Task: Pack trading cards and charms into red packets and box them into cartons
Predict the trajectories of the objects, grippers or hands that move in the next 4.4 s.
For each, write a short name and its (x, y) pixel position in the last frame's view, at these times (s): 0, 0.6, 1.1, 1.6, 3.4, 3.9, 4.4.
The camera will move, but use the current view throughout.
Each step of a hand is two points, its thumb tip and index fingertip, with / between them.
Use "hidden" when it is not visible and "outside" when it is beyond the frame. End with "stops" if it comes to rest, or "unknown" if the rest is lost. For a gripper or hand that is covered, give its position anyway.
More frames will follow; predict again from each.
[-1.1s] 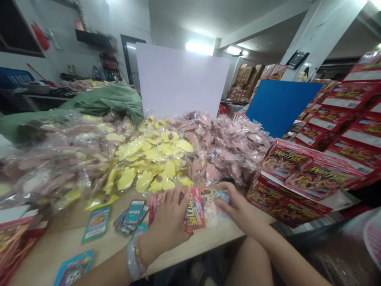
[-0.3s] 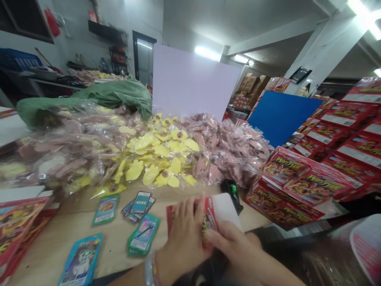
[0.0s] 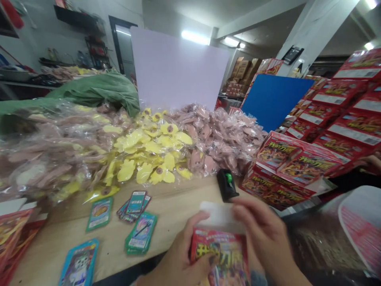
red printed packet: (219, 253) (217, 281) outside (213, 195) (238, 160) (315, 163) (320, 170)
red printed packet: (10, 234) (10, 234) (10, 234) hidden hidden (269, 188) (257, 258)
left hand: (207, 261)/(204, 216) (205, 271)/(190, 229) outside/(192, 233) (208, 200)/(217, 193) unknown
right hand: (233, 219)/(227, 219) (220, 251)/(207, 251) outside/(190, 283) (234, 182)/(234, 186) (240, 154)/(250, 154) (303, 156)/(325, 136) (277, 240)/(241, 230)

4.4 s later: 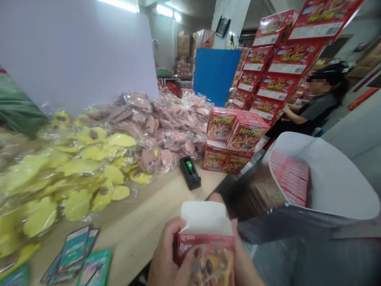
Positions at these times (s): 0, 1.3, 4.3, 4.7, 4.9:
red printed packet: (205, 253) (163, 253) (153, 209) (157, 202) (171, 205)
small bunch of trading cards: hidden hidden (38, 273) (170, 214) (189, 191)
left hand: (192, 250)/(181, 228) (144, 249)/(160, 233) outside (155, 232)/(163, 200) (159, 225)/(184, 191)
right hand: (225, 218)/(196, 223) (139, 239)/(135, 242) (50, 247)/(55, 247) (175, 201)/(171, 203) (191, 195)/(187, 195)

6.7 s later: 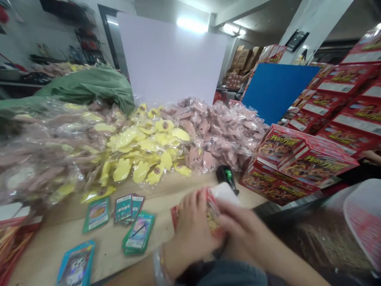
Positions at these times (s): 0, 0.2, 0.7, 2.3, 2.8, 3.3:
red printed packet: (205, 213) (222, 259) outside hidden (206, 201) (213, 201)
left hand: (218, 231)/(204, 187) (219, 266)/(206, 212) (214, 277)/(196, 239) unknown
right hand: (219, 212)/(212, 204) (227, 246)/(219, 249) (225, 258)/(209, 255) (229, 182)/(228, 185) (230, 200)/(233, 210) (227, 215)/(229, 225)

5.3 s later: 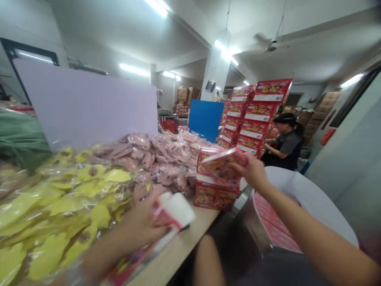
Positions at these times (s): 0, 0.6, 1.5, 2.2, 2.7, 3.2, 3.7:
red printed packet: (223, 165) (236, 170) (237, 171) hidden hidden hidden hidden
red printed packet: hidden (208, 198) (213, 215) outside outside outside (137, 261)
right hand: (222, 167)/(229, 164) (236, 172)/(240, 165) unknown

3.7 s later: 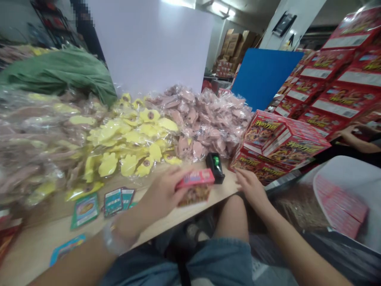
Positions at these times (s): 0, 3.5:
red printed packet: (194, 187) (196, 197)
blue-bordered trading card: (67, 251) outside
left hand: (192, 193)/(201, 183) (48, 278)/(63, 257)
right hand: (229, 181)/(227, 178) (131, 224)/(127, 219)

